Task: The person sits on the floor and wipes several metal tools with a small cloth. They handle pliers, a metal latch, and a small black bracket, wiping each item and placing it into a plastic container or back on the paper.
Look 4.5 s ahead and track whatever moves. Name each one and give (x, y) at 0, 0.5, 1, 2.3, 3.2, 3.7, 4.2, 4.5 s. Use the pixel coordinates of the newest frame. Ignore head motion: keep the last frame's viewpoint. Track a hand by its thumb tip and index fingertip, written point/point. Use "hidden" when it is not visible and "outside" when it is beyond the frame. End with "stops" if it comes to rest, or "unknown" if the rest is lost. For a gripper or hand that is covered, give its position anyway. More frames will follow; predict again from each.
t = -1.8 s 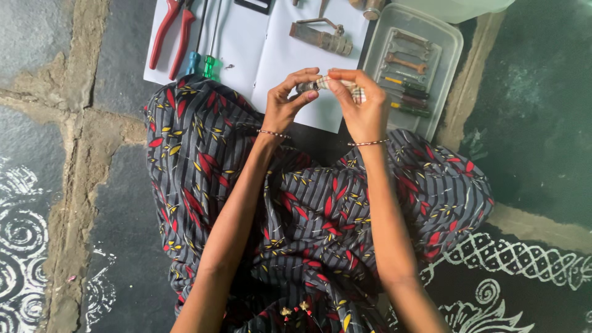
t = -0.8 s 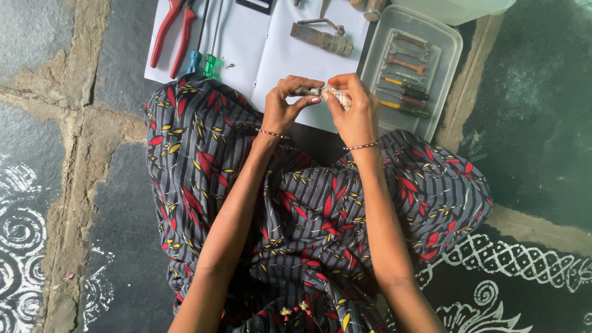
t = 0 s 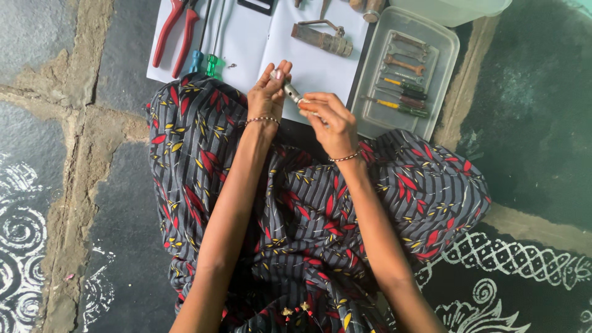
silver metal tube with side hole: (288, 88) (294, 83) (296, 85) (163, 38) (224, 57) (237, 64) (267, 78) (270, 82)
small plaid cloth: (311, 109) (325, 109) (319, 106) (247, 47) (317, 70) (318, 85) (310, 105) (308, 107)
left hand: (279, 76)/(273, 63) (283, 71)/(283, 55) (290, 74)/(290, 57) (142, 33)/(143, 20) (206, 47)/(215, 40) (221, 59)/(230, 57) (252, 71)/(254, 59) (258, 73)/(259, 63)
right hand: (304, 110)/(303, 103) (313, 101)/(315, 97) (320, 101)/(317, 96) (246, 52)/(243, 45) (325, 76)/(322, 61) (328, 91)/(325, 78) (310, 97)/(312, 88) (296, 104)/(295, 98)

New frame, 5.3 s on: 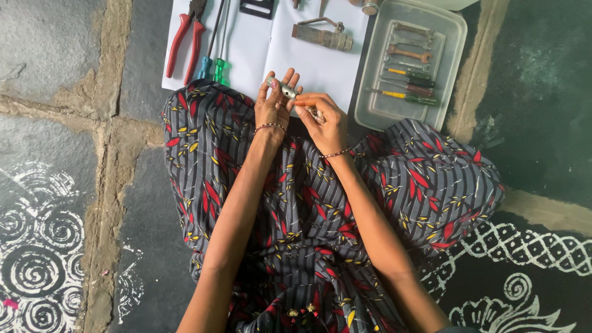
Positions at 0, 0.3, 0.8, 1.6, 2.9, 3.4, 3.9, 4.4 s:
silver metal tube with side hole: (283, 89) (285, 89) (286, 89) (290, 89) (294, 88) stops
left hand: (273, 81)/(273, 72) (275, 81)/(275, 71) (278, 81)/(276, 71) (283, 83)/(278, 70) (286, 82)/(296, 75) (280, 80)/(295, 70) (278, 79)/(299, 69) (283, 82)/(303, 76)
right hand: (297, 106)/(298, 102) (303, 101)/(308, 92) (306, 101)/(310, 97) (309, 104)/(320, 95) (314, 106)/(320, 101) (311, 108)/(317, 104) (311, 108)/(316, 104) (310, 110)/(312, 107)

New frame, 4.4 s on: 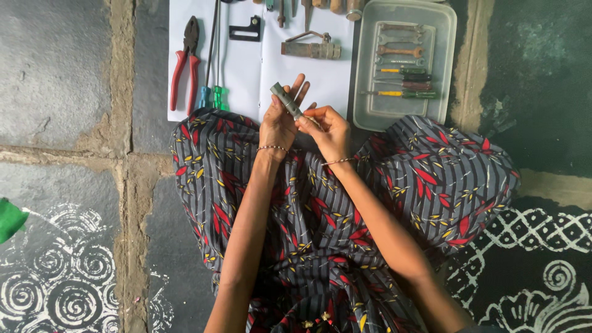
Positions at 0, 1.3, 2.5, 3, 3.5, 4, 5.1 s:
silver metal tube with side hole: (286, 100) (273, 88) (301, 100) (307, 100) (306, 101) (307, 102) (287, 101)
small plaid cloth: (312, 121) (330, 118) (328, 86) (349, 85) (348, 96) (340, 95) (326, 111)
left hand: (272, 97)/(291, 88) (265, 90)/(276, 77) (302, 102)/(307, 92) (307, 106)/(308, 95) (307, 106)/(308, 96) (307, 108)/(304, 95) (276, 95)/(283, 91)
right hand: (304, 119)/(307, 116) (332, 108)/(328, 110) (308, 93)/(308, 84) (331, 84)/(338, 78) (327, 93)/(331, 86) (321, 95)/(327, 88) (309, 111)/(312, 110)

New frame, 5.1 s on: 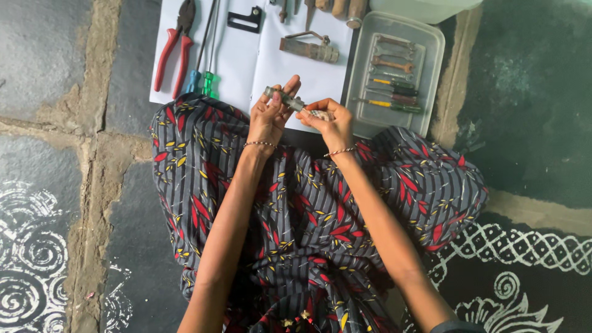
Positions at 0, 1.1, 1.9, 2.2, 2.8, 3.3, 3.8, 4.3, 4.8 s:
silver metal tube with side hole: (285, 99) (295, 103) (446, 68) (449, 64) (408, 107) (386, 110) (383, 110) (383, 102) (383, 102)
small plaid cloth: (318, 115) (305, 93) (305, 93) (305, 93) (305, 93) (305, 93) (305, 93) (305, 93) (301, 75)
left hand: (275, 92)/(282, 88) (290, 102)/(292, 90) (361, 139)/(365, 116) (366, 141)/(372, 119) (405, 165)/(398, 163) (380, 165)/(374, 166) (376, 164)/(372, 163) (361, 149)/(367, 145) (256, 105)/(263, 76)
right hand: (305, 113)/(308, 112) (299, 113)/(305, 101) (447, 75)/(450, 80) (447, 72)/(451, 78) (403, 112)/(411, 100) (386, 120)/(392, 106) (383, 120)/(394, 104) (388, 99)/(396, 98) (290, 105)/(295, 80)

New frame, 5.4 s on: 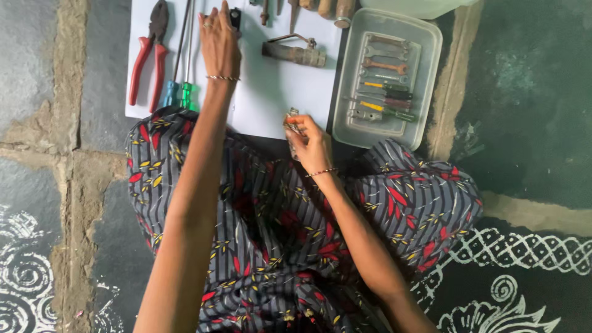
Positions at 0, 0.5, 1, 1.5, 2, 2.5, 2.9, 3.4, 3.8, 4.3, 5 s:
small plaid cloth: (293, 128) (289, 128) (298, 126) (301, 126) (306, 131) (276, 152) (274, 147) (285, 136) (282, 143) (277, 145) (287, 136)
black L-shaped slotted bracket: (234, 20) (238, 38) (242, 104) (266, 138) (265, 137) (271, 140) (269, 140) (265, 138) (263, 140) (263, 139) (265, 151)
left hand: (234, 31)/(222, 1) (235, 44)/(228, 36) (234, 92)/(231, 70) (251, 126)/(264, 105) (254, 125)/(267, 101) (252, 128)/(265, 102) (253, 131)/(268, 104) (250, 126)/(270, 100) (249, 127)/(268, 101) (252, 128)/(271, 110) (253, 132)/(275, 110)
right hand: (289, 131)/(292, 120) (286, 124)/(289, 115) (300, 117)/(302, 114) (276, 135)/(270, 122) (277, 153)/(267, 147) (272, 150)/(277, 146) (268, 141)/(276, 137) (274, 142)/(278, 136) (272, 144)/(273, 140) (265, 146)/(275, 144) (270, 136)/(279, 133)

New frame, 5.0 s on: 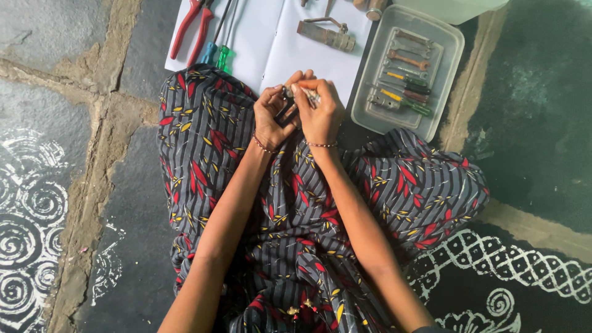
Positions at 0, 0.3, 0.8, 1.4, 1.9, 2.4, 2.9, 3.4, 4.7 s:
small plaid cloth: (309, 95) (301, 108) (280, 120) (308, 124) (322, 110) (316, 96) (291, 92) (282, 99) (302, 125)
black L-shaped slotted bracket: (287, 103) (282, 97) (287, 97) (295, 96) (285, 96) (287, 102) (289, 108) (297, 95) (290, 97)
left hand: (277, 87)/(301, 71) (272, 85)/(292, 66) (272, 87)/(290, 68) (258, 80)/(277, 62) (264, 81)/(284, 54) (269, 84)/(304, 64) (269, 85)/(302, 65) (266, 83)/(300, 66) (242, 80)/(294, 55)
right hand: (295, 87)/(303, 86) (286, 103)/(293, 100) (282, 112)/(283, 106) (296, 106)/(302, 98) (309, 106)/(318, 102) (286, 100)/(284, 93) (292, 96)/(291, 89) (285, 104)/(290, 102) (295, 118)/(296, 109)

